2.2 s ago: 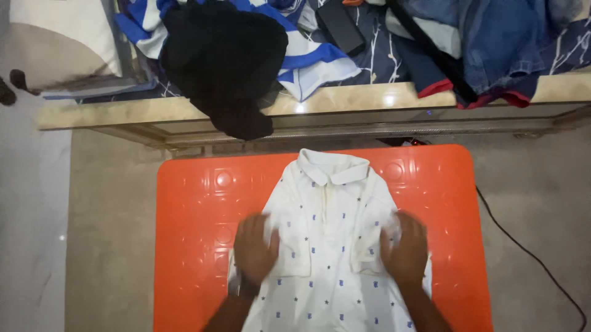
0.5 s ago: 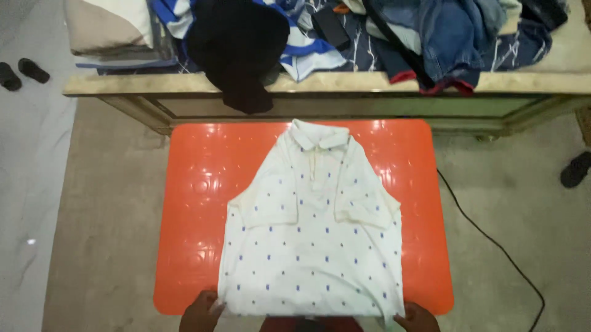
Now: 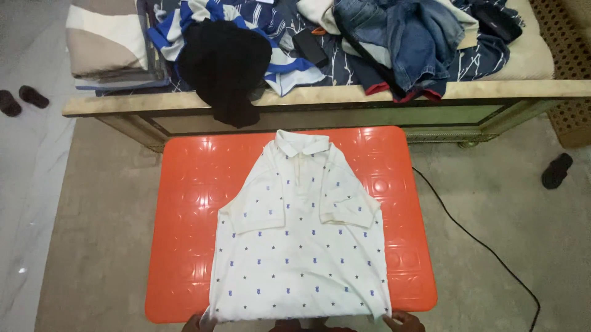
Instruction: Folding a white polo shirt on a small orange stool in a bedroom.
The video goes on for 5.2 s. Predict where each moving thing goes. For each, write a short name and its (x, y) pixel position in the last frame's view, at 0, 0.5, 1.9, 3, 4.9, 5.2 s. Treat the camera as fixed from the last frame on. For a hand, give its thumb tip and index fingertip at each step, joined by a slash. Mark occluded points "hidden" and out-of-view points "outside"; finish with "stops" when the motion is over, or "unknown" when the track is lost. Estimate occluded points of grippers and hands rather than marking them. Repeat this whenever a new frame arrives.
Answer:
white patterned polo shirt: (299, 235) (299, 225) (299, 210) (301, 200) (303, 231) (299, 238)
right hand: (384, 317)/(389, 316) (386, 282)/(389, 281) (370, 207)/(375, 213) (338, 228)/(344, 200) unknown

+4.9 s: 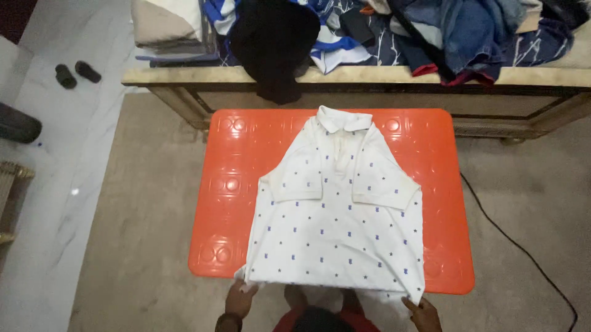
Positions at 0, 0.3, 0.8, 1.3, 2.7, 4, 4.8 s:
white patterned polo shirt: (337, 210) (335, 215) (336, 222) (336, 218) (338, 207) (335, 190) (337, 184)
left hand: (255, 289)/(249, 278) (252, 279)/(254, 277) (243, 285)/(235, 284) (235, 281)/(239, 273) (238, 268)/(242, 265) (250, 222)/(244, 223) (272, 181)/(272, 177)

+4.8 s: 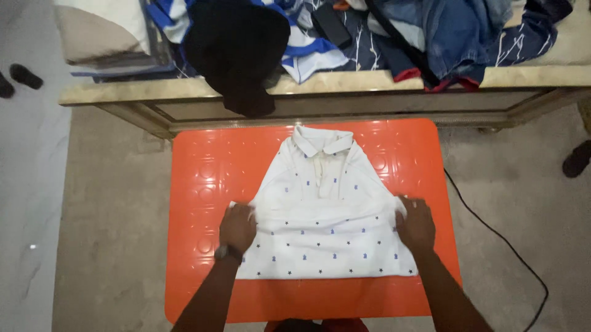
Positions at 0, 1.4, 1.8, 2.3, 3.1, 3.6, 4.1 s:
left hand: (252, 216)/(252, 211) (252, 205)/(248, 196) (298, 252)/(288, 225) (319, 241)/(307, 215) (310, 250)/(294, 221) (284, 243)/(257, 221) (298, 218)/(276, 194)
right hand: (398, 213)/(403, 196) (408, 199)/(415, 196) (335, 249)/(343, 225) (333, 240)/(341, 214) (349, 254)/(361, 225) (377, 248)/(397, 226) (356, 214)/(373, 189)

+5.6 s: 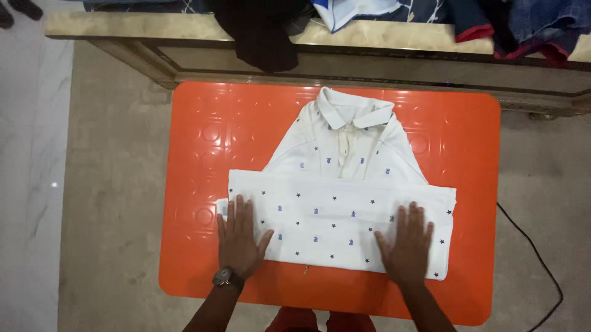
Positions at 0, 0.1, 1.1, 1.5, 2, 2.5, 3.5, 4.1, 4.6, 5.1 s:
white patterned polo shirt: (342, 194) (344, 195) (341, 196) (338, 194) (341, 196) (335, 191) (334, 203) (336, 194) (340, 188) (342, 185)
left hand: (272, 230)/(248, 200) (287, 224)/(263, 194) (314, 218)/(299, 186) (318, 232)/(306, 202) (275, 235)/(255, 206) (241, 245)/(230, 244) (229, 255)/(224, 251) (221, 238)/(225, 229) (230, 204)/(231, 203) (237, 195)/(230, 189)
right hand: (376, 231)/(404, 206) (350, 230)/(370, 201) (355, 226)/(372, 196) (341, 232)/(358, 203) (384, 244)/(408, 215) (416, 260)/(434, 261) (428, 271)/(426, 271) (448, 256)/(448, 245) (442, 222)/(447, 226) (445, 206)/(453, 209)

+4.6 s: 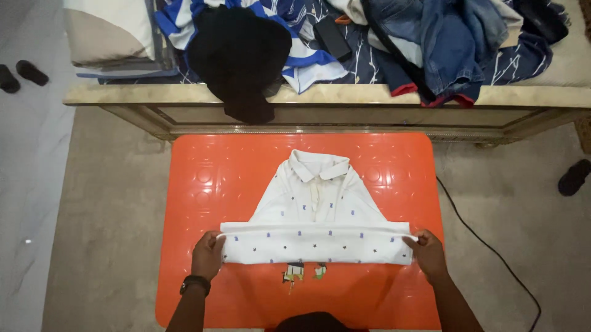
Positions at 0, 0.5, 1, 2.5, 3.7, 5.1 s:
white patterned polo shirt: (317, 216) (318, 213) (316, 212) (313, 213) (317, 215) (333, 210)
left hand: (223, 238)/(224, 237) (229, 230)/(223, 225) (284, 250)/(282, 238) (260, 236)/(237, 211) (227, 251)/(209, 252) (348, 249)/(338, 247)
right hand: (405, 238)/(409, 241) (404, 225)/(412, 226) (346, 247)/(354, 233) (362, 243)/(377, 218) (343, 259)/(354, 241) (346, 230)/(333, 232)

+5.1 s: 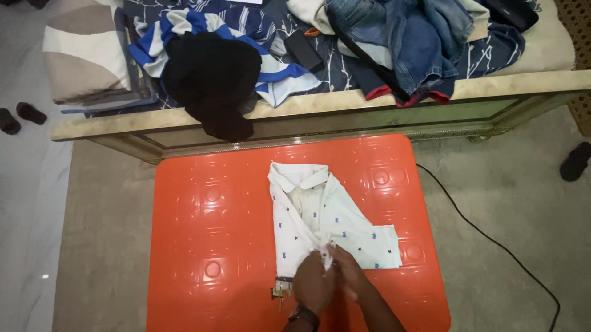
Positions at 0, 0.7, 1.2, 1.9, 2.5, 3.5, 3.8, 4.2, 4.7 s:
white patterned polo shirt: (316, 225) (321, 223) (321, 221) (318, 222) (300, 219) (299, 219) (302, 217) stops
left hand: (332, 263)/(322, 262) (319, 268)/(304, 237) (318, 277)/(304, 243) (333, 285)/(327, 245) (312, 276)/(313, 254) (284, 258)/(282, 257) (284, 255)/(278, 252) (281, 257)/(271, 240) (294, 255)/(284, 236)
right hand: (331, 244)/(320, 247) (336, 246)/(345, 240) (374, 243)/(395, 236) (377, 250)/(381, 247) (310, 258)/(313, 246) (298, 258)/(303, 234) (296, 260)/(304, 230) (298, 254)/(315, 224) (307, 252)/(319, 226)

